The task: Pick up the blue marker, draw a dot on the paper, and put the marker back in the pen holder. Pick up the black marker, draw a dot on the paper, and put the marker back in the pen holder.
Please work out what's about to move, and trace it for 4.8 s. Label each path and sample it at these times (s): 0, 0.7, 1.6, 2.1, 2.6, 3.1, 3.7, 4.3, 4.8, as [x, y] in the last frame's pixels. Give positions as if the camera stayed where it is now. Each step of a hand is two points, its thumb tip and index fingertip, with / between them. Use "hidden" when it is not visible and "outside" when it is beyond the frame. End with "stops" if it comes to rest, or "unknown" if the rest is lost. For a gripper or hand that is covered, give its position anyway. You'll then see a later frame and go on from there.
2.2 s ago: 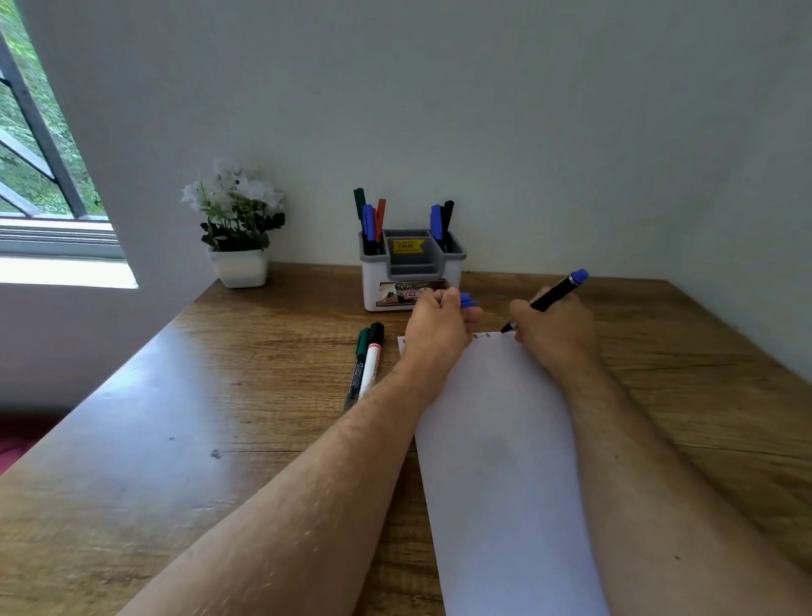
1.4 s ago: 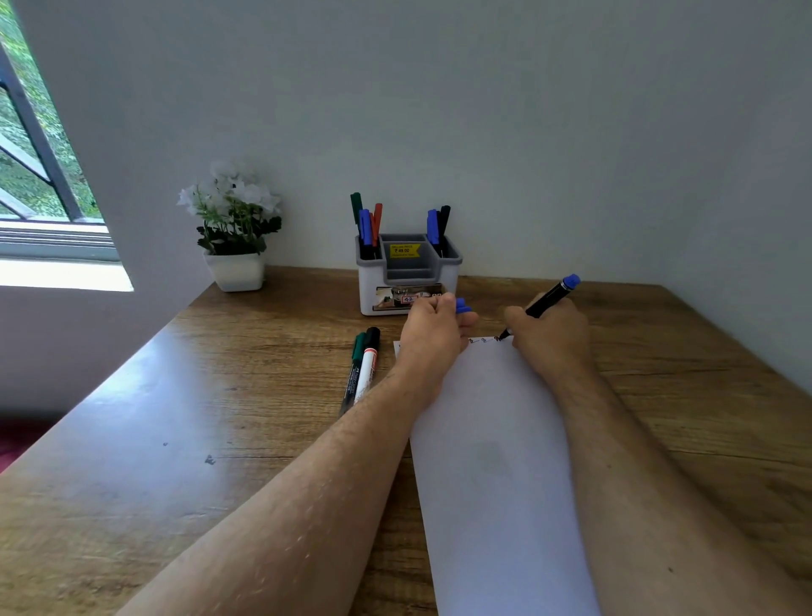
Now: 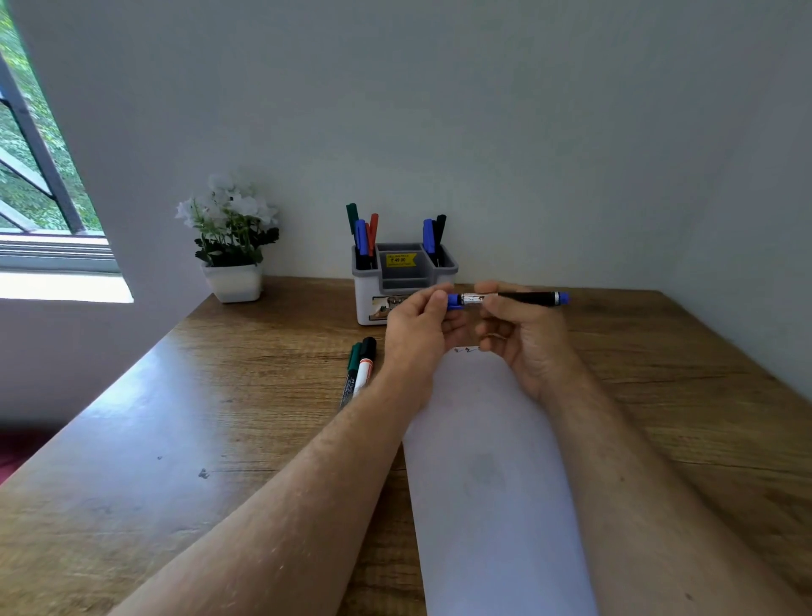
blue marker: [505, 300] [457, 299] [422, 215] [393, 189] [400, 206] [404, 231] stops
black marker with white barrel: [363, 372] [363, 372] [363, 372] [363, 372] [363, 372] [363, 372] [362, 403] [415, 346] [454, 321]
blue marker cap: [452, 301] [429, 290] [412, 192] [394, 173] [400, 197] [403, 221] stops
black marker cap: [368, 348] [368, 348] [368, 348] [368, 348] [368, 348] [368, 348] [387, 323] [407, 298] [444, 275]
left hand: [437, 298]/[452, 291] [417, 282]/[414, 280] [425, 209]/[409, 167] [398, 189]/[396, 153] [393, 208]/[398, 181] [398, 211]/[402, 208] [396, 352]/[360, 329] [423, 300]/[402, 313] [441, 263]/[440, 277]
right hand: [487, 296]/[476, 291] [471, 297]/[471, 303] [480, 282]/[464, 307] [450, 294]/[450, 327] [450, 293]/[452, 330] [451, 292]/[453, 328] [450, 295]/[454, 330] [451, 289]/[442, 316] [430, 295]/[433, 285]

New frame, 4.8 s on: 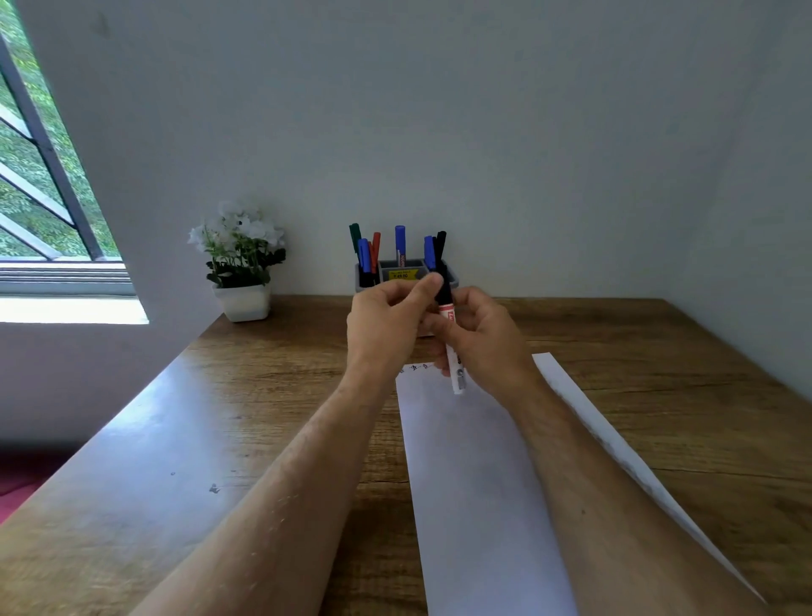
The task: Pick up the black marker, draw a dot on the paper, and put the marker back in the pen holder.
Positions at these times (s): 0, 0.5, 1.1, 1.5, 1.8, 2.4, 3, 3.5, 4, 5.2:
black marker with white barrel: [449, 335] [445, 306] [444, 304] [479, 279] [496, 305] [554, 312] [553, 326] [552, 329] [551, 329] [500, 318]
black marker cap: [443, 291] [435, 293] [431, 294] [420, 275] [419, 289] [455, 326] [455, 330] [454, 331] [454, 330] [447, 324]
left hand: [438, 280]/[439, 292] [431, 276]/[435, 286] [423, 276]/[427, 285] [410, 279]/[412, 270] [411, 296]/[427, 271] [448, 332]/[470, 314] [447, 338]/[470, 322] [447, 339]/[469, 323] [447, 338]/[467, 322] [440, 330]/[449, 310]
right hand: [429, 310]/[433, 301] [444, 300]/[431, 313] [435, 299]/[440, 323] [477, 281]/[464, 313] [501, 285]/[496, 254] [530, 316]/[526, 332] [528, 336]/[528, 346] [525, 337]/[530, 344] [526, 337]/[532, 344] [502, 305]/[487, 312]

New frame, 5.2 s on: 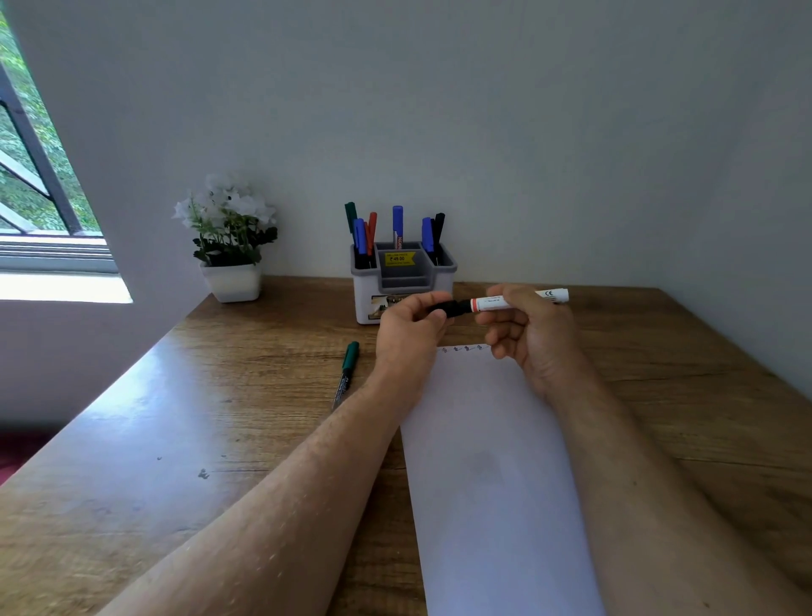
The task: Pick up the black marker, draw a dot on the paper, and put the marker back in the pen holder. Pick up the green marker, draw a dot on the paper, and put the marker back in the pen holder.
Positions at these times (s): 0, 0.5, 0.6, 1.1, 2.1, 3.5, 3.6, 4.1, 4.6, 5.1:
black marker with white barrel: [500, 304] [476, 301] [463, 306] [450, 302] [404, 245] [393, 231] stops
green marker: [344, 384] [344, 384] [344, 384] [344, 384] [344, 384] [344, 384] [344, 384] [356, 421] [474, 322] [452, 297]
black marker cap: [445, 309] [429, 293] [422, 291] [416, 283] [385, 213] [393, 220] stops
green marker cap: [350, 357] [350, 357] [350, 357] [350, 357] [350, 357] [350, 357] [350, 357] [385, 320] [426, 276] [426, 271]
left hand: [438, 315]/[447, 294] [411, 287]/[407, 282] [407, 283]/[404, 280] [415, 283]/[405, 274] [407, 229]/[382, 185] [394, 224]/[390, 216] [401, 253]/[381, 243] [377, 346]/[363, 332] [416, 280]/[424, 257] [438, 276]/[435, 263]
right hand: [502, 290]/[486, 297] [476, 312]/[478, 298] [467, 317]/[470, 305] [455, 302]/[458, 308] [478, 278]/[452, 311] [464, 276]/[445, 319] [465, 276]/[446, 319] [462, 280]/[447, 322] [442, 289]/[433, 324] [446, 284]/[440, 321]

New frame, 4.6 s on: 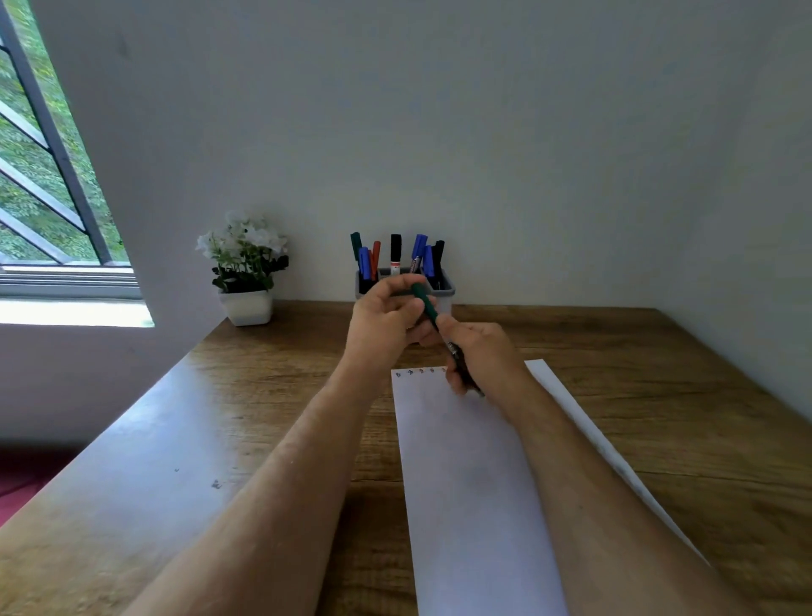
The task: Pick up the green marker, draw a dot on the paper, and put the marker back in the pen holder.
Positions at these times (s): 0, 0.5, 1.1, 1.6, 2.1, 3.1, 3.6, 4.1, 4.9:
green marker: [449, 343] [428, 325] [520, 347] [553, 335] [550, 341] [551, 341] [538, 332] [501, 335] [451, 333]
green marker cap: [424, 301] [423, 297] [438, 317] [463, 334] [460, 337] [460, 336] [451, 332] [454, 331] [432, 316]
left hand: [416, 305]/[422, 283] [435, 301]/[432, 289] [433, 309]/[442, 304] [456, 322]/[467, 317] [455, 323]/[461, 319] [454, 325]/[460, 322] [442, 326]/[439, 315] [441, 325]/[443, 319] [415, 304]/[414, 297]
right hand: [439, 313]/[431, 345] [442, 308]/[438, 343] [527, 324]/[517, 307] [545, 318]/[532, 329] [537, 339]/[539, 346] [540, 338]/[543, 346] [519, 318]/[524, 326] [485, 319]/[486, 323] [481, 323]/[479, 320]

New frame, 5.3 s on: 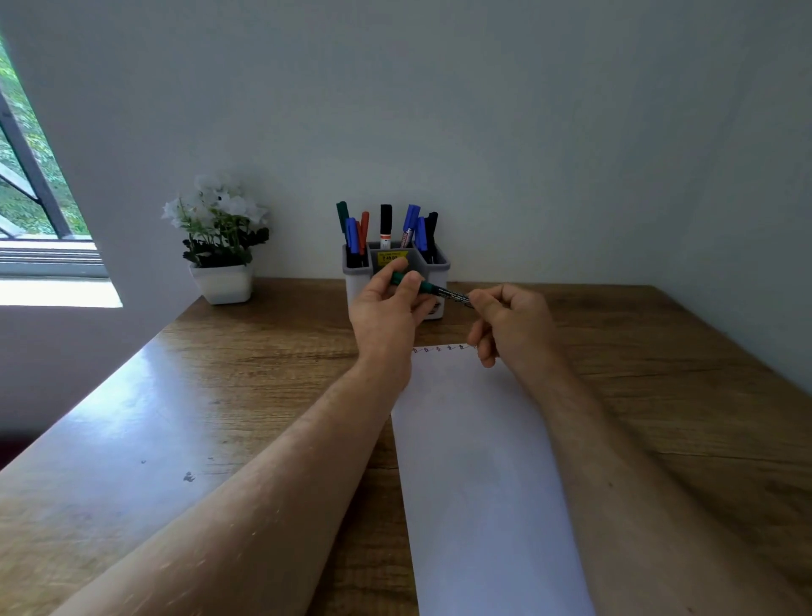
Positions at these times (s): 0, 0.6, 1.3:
green marker: [457, 297] [421, 212] [434, 227]
green marker cap: [414, 283] [411, 179] [434, 222]
left hand: [413, 280]/[403, 263] [426, 195]/[403, 160] [437, 232]/[429, 204]
right hand: [475, 292]/[469, 307] [515, 260]/[487, 292] [509, 255]/[484, 293]

